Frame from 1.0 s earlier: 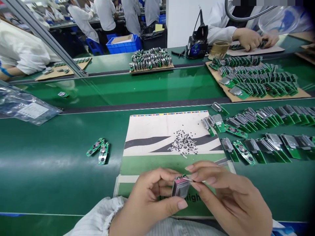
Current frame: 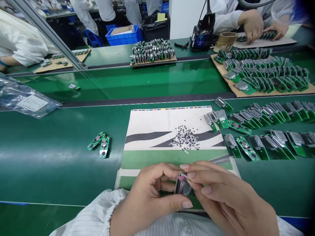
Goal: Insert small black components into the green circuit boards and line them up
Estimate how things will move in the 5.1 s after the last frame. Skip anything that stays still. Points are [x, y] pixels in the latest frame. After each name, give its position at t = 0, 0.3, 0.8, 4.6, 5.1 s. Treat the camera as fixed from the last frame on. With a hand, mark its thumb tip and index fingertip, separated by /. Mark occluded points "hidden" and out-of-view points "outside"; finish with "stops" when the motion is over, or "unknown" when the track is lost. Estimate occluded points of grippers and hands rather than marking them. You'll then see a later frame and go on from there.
right hand: [197, 184]/[196, 196] [197, 177]/[195, 188] [192, 174]/[199, 173] unknown

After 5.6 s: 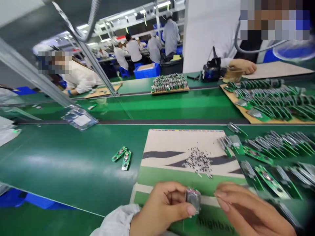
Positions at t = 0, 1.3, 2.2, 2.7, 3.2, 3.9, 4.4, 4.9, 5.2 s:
green circuit board with silver display: [193, 202] [198, 208] [196, 202] [200, 208] [293, 216] [308, 220] stops
green circuit board with silver display: [119, 154] [119, 154] [119, 154] [119, 154] [131, 163] [152, 179] [165, 193] [167, 190] [170, 193]
left hand: [197, 215]/[191, 200] [208, 233]/[203, 214] [206, 222]/[204, 206] [209, 229]/[201, 194] unknown
right hand: [222, 201]/[222, 205] [210, 196]/[210, 205] [207, 191]/[209, 200] [205, 209]/[205, 204] [300, 220]/[290, 204] [234, 186]/[232, 188] [203, 172]/[200, 179] [207, 172]/[205, 173] [208, 175]/[199, 171]

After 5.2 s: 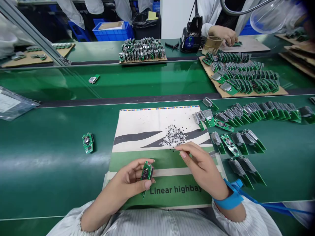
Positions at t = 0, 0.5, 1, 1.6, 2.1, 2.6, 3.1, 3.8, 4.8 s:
green circuit board with silver display: [147, 174] [154, 185] [153, 180] [158, 180] [163, 181] [163, 183] [163, 182] [163, 182] [206, 161]
small black component with metal leads: [175, 149] [179, 158] [179, 163] [179, 164] [168, 171] [166, 172] [166, 172] hidden hidden
left hand: [153, 180]/[153, 163] [156, 173]/[161, 169] [160, 188]/[161, 171] [163, 177]/[164, 170] [173, 192]/[163, 182] [176, 206]/[163, 186] [174, 194]/[165, 184] [176, 197]/[171, 185] [195, 182]/[182, 152]
right hand: [183, 152]/[174, 150] [183, 160]/[180, 163] [183, 165]/[183, 167] [185, 167]/[183, 169] [178, 173]/[176, 177] [176, 177]/[175, 186] [174, 175]/[174, 178] [174, 176]/[178, 171] [198, 170]/[196, 167]

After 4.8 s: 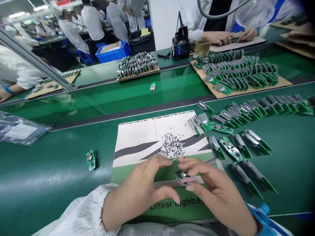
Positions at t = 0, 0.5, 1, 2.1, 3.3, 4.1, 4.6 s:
green circuit board with silver display: [186, 177] [232, 172] [272, 168] [272, 173] stops
green circuit board with silver display: [153, 86] [153, 81] [154, 77] [136, 195] [147, 205] [155, 202] [157, 197]
left hand: [185, 197]/[172, 165] [167, 85]/[165, 80] [159, 80]/[150, 74] [150, 186]/[147, 181] [172, 216]/[164, 205] [172, 216]/[168, 203] [169, 210]/[167, 199]

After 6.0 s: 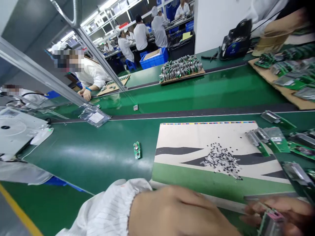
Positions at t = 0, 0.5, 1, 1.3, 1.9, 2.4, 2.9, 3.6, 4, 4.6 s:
green circuit board with silver display: [136, 108] [136, 108] [153, 103] [151, 104] [161, 162] [173, 171] [176, 173] [197, 186] [221, 203] [222, 206]
small black component with metal leads: hidden hidden hidden hidden hidden hidden [243, 170] [251, 175] [233, 194] [225, 195]

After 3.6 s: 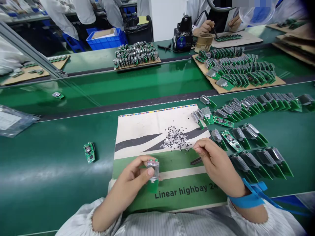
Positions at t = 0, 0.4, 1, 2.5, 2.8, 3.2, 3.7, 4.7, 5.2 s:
green circuit board with silver display: [153, 173] [174, 178] [177, 181] [175, 180] [174, 179] [175, 180] [175, 180] [180, 166] [241, 181]
small black component with metal leads: [192, 147] [179, 168] [174, 171] hidden hidden hidden hidden hidden hidden
left hand: [154, 167]/[154, 163] [177, 186]/[180, 173] [177, 192]/[179, 180] [173, 191]/[177, 180] [173, 191]/[177, 179] [171, 188]/[177, 180] [172, 185]/[177, 178] [149, 131]/[149, 123] unknown
right hand: [197, 147]/[194, 153] [190, 170]/[177, 168] [183, 179]/[176, 182] [180, 172]/[183, 175] [179, 173]/[183, 175] [178, 175]/[181, 175] [179, 173]/[184, 173] [185, 163]/[183, 162] [261, 182]/[253, 160]

